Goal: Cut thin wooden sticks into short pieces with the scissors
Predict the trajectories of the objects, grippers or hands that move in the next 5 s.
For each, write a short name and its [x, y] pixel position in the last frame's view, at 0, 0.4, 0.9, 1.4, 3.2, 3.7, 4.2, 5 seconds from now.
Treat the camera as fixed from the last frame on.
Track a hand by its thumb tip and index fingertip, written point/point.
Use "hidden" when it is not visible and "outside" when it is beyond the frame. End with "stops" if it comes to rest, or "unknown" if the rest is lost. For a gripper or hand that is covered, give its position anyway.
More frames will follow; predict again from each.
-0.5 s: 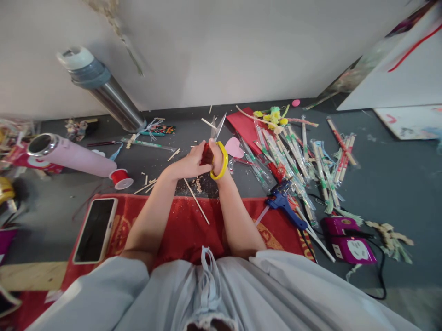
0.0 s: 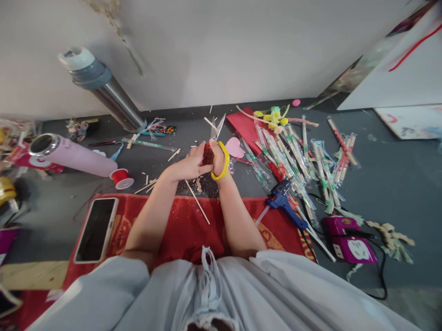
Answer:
scissors with yellow and red handles: [215, 145] [210, 146] [202, 148] [203, 148] hidden [221, 145] [213, 146] [198, 151]
thin wooden stick: [211, 124] [203, 127] [194, 131] [194, 132] hidden [218, 121] [199, 125] [187, 136]
left hand: [212, 168]/[211, 147] [191, 146]/[198, 145] [186, 137]/[192, 134] [187, 138]/[192, 135] [222, 170]/[209, 141] [220, 174]/[208, 145] [207, 164]/[208, 148] [181, 139]/[188, 140]

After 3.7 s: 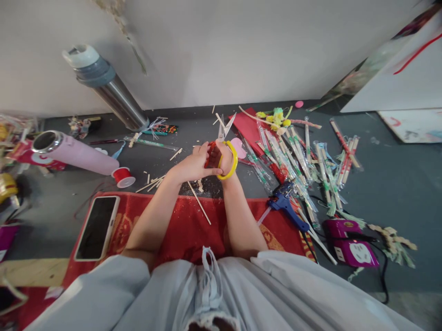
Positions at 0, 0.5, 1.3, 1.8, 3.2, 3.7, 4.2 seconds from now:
scissors with yellow and red handles: [223, 145] [216, 146] [200, 150] stops
thin wooden stick: [220, 121] [202, 124] [190, 136] stops
left hand: [222, 174]/[210, 144] [209, 164]/[210, 148] [184, 138]/[190, 140] stops
right hand: [219, 136]/[209, 149] [204, 141]/[205, 153] [186, 156]/[199, 153] [185, 157]/[196, 152] [186, 152]/[186, 158] [186, 154]/[189, 157] [186, 153]/[190, 160]

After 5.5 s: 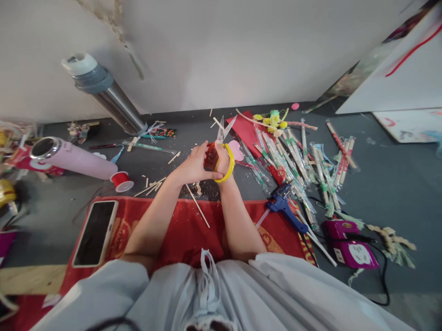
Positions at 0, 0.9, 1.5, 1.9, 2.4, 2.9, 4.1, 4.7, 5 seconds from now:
scissors with yellow and red handles: [221, 148] [210, 148] [197, 155] [198, 155] [198, 156] [207, 151] hidden [195, 154] [196, 154]
thin wooden stick: [219, 124] [197, 129] [188, 139] [191, 139] [190, 139] [191, 134] hidden [189, 138] [191, 138]
left hand: [222, 179]/[208, 142] [199, 155]/[199, 142] [183, 141]/[187, 142] [187, 142]/[190, 147] [185, 143]/[188, 147] [190, 140]/[187, 126] [190, 146]/[185, 126] [184, 142]/[188, 145] [185, 143]/[188, 145]
right hand: [220, 136]/[207, 149] [200, 144]/[202, 153] [182, 157]/[193, 157] [182, 157]/[186, 155] [185, 157]/[187, 159] [198, 144]/[196, 158] unknown

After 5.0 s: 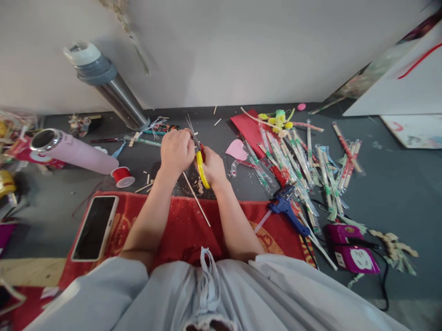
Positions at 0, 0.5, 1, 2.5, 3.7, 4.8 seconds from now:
scissors with yellow and red handles: [199, 152] [197, 155] [196, 156] [207, 149] [199, 150] [241, 145]
thin wooden stick: [194, 135] [191, 139] [190, 140] [181, 130] [192, 134] [249, 117]
left hand: [188, 139]/[191, 142] [187, 143]/[187, 148] [185, 146]/[184, 151] [184, 131]/[186, 133] [187, 136]/[192, 138] [188, 140]/[189, 135]
right hand: [191, 154]/[197, 157] [188, 157]/[196, 160] [185, 158]/[193, 163] [196, 146]/[198, 155] [187, 153]/[199, 158] [242, 137]/[224, 142]

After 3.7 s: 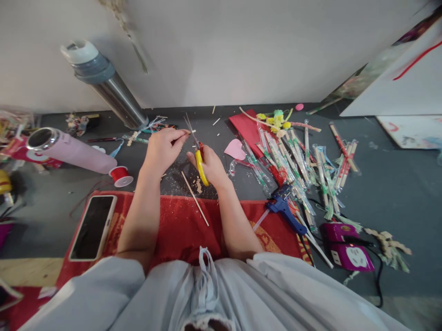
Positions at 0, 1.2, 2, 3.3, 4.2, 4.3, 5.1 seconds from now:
scissors with yellow and red handles: [198, 150] [239, 144] [247, 146] [246, 146] [243, 147] stops
thin wooden stick: [190, 133] [247, 117] [264, 125] [265, 127] [262, 125] stops
left hand: [185, 135]/[190, 137] [186, 140]/[188, 135] [201, 139]/[200, 140] [197, 173]/[196, 175] [196, 174]/[195, 176] [196, 174]/[195, 176] [200, 175]/[200, 177]
right hand: [186, 152]/[197, 158] [240, 137]/[222, 142] [253, 138]/[235, 141] [253, 138]/[234, 141] [249, 138]/[231, 141] stops

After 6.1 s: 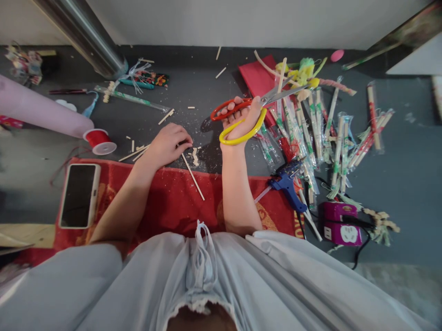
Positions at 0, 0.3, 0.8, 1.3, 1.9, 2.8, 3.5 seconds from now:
left hand: [192, 144]/[191, 145] [191, 139]/[191, 139] [193, 143]/[194, 145] [193, 144]/[194, 146] [192, 143]/[194, 146] [187, 146]/[191, 146] [189, 153]/[188, 153]

